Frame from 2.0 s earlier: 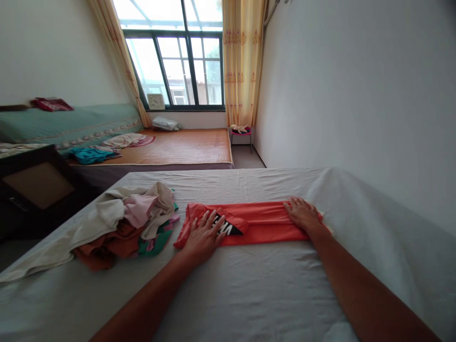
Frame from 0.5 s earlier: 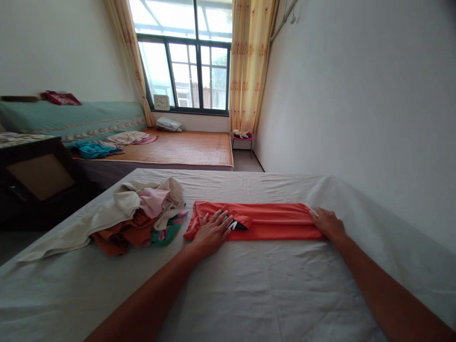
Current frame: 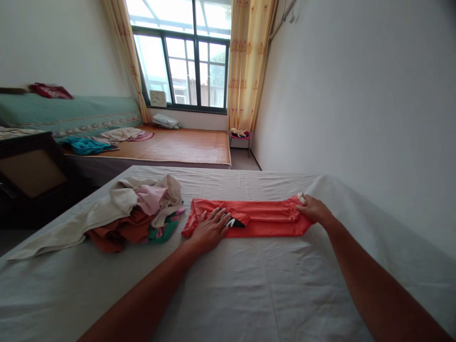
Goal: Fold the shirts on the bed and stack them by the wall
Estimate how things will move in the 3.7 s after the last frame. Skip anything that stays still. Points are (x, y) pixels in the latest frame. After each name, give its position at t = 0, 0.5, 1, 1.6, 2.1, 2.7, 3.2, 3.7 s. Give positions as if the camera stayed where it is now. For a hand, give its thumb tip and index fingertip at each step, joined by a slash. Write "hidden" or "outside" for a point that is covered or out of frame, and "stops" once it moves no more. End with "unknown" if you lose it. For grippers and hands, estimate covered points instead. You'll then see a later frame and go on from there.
orange-red T-shirt with logo: (251, 219) (237, 218) (239, 218) (237, 219) (239, 218) (216, 218) (210, 217) (215, 217)
left hand: (227, 228)/(232, 216) (227, 228)/(232, 216) (228, 228)/(232, 216) (201, 212)/(194, 204) (207, 217)/(197, 205) (207, 202)/(210, 212) (191, 215)/(197, 200) unknown
right hand: (295, 207)/(297, 202) (257, 215)/(261, 212) (252, 224)/(250, 209) (279, 213)/(274, 206) (275, 220)/(279, 217) (223, 209)/(223, 204) (233, 206)/(228, 201) (222, 223)/(226, 209)

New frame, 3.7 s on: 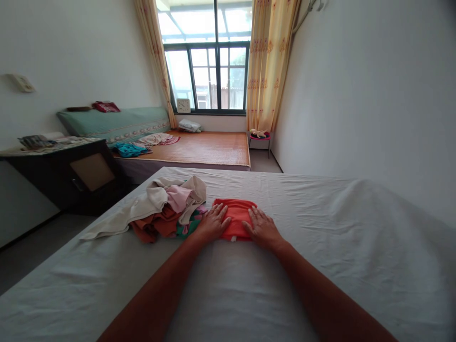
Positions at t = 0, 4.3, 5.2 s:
orange-red T-shirt with logo: (236, 219) (398, 223) (398, 223)
pink T-shirt with red collar: (177, 197) (258, 217) (256, 221)
right hand: (243, 224)/(247, 211) (302, 212)/(303, 201) (303, 228)/(302, 226)

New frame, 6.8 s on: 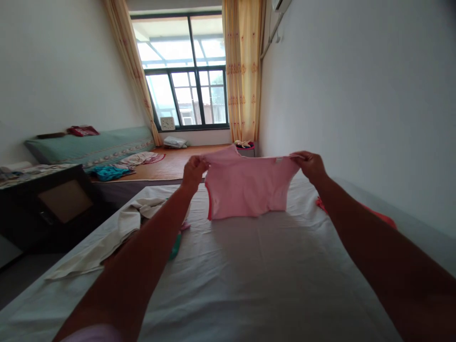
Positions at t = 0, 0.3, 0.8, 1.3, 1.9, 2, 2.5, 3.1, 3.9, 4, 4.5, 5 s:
pink T-shirt with red collar: (247, 185) (245, 180) (258, 245) (257, 249) (252, 233) (252, 235) (250, 235) (254, 243) (261, 241) (258, 242) (254, 234) (254, 214)
left hand: (210, 160)/(205, 163) (199, 172)/(199, 172) (219, 242)/(220, 245) (230, 199)/(232, 193) (217, 188)/(218, 178) (216, 193)/(219, 185) (200, 261)/(213, 261) (231, 230)/(234, 221) (225, 231)/(228, 220) (225, 237)/(231, 225) (203, 271)/(211, 265) (215, 210)/(216, 211)
right hand: (292, 161)/(290, 160) (308, 174)/(305, 171) (299, 234)/(296, 239) (269, 201)/(269, 191) (280, 184)/(279, 180) (282, 188)/(279, 183) (304, 249)/(297, 249) (256, 226)/(248, 219) (272, 198)/(270, 192) (268, 214)/(261, 205) (320, 282)/(310, 270) (298, 214)/(298, 215)

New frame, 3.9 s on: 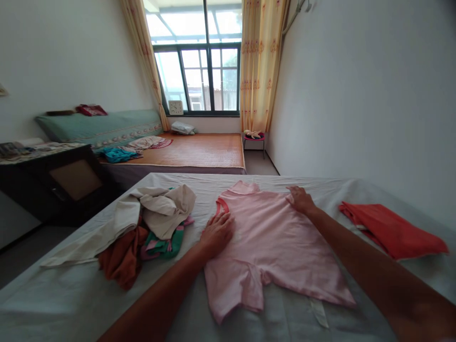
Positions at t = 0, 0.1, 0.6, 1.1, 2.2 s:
pink T-shirt with red collar: (269, 243) (267, 245) (265, 239) (265, 214) (264, 226)
left hand: (232, 232)/(236, 219) (232, 239)/(239, 225) (206, 280)/(215, 273) (222, 209)/(223, 209) (229, 247)/(236, 225)
right hand: (287, 198)/(284, 190) (282, 216)/(274, 205) (354, 318)/(338, 297) (322, 222)/(319, 223) (292, 228)/(287, 222)

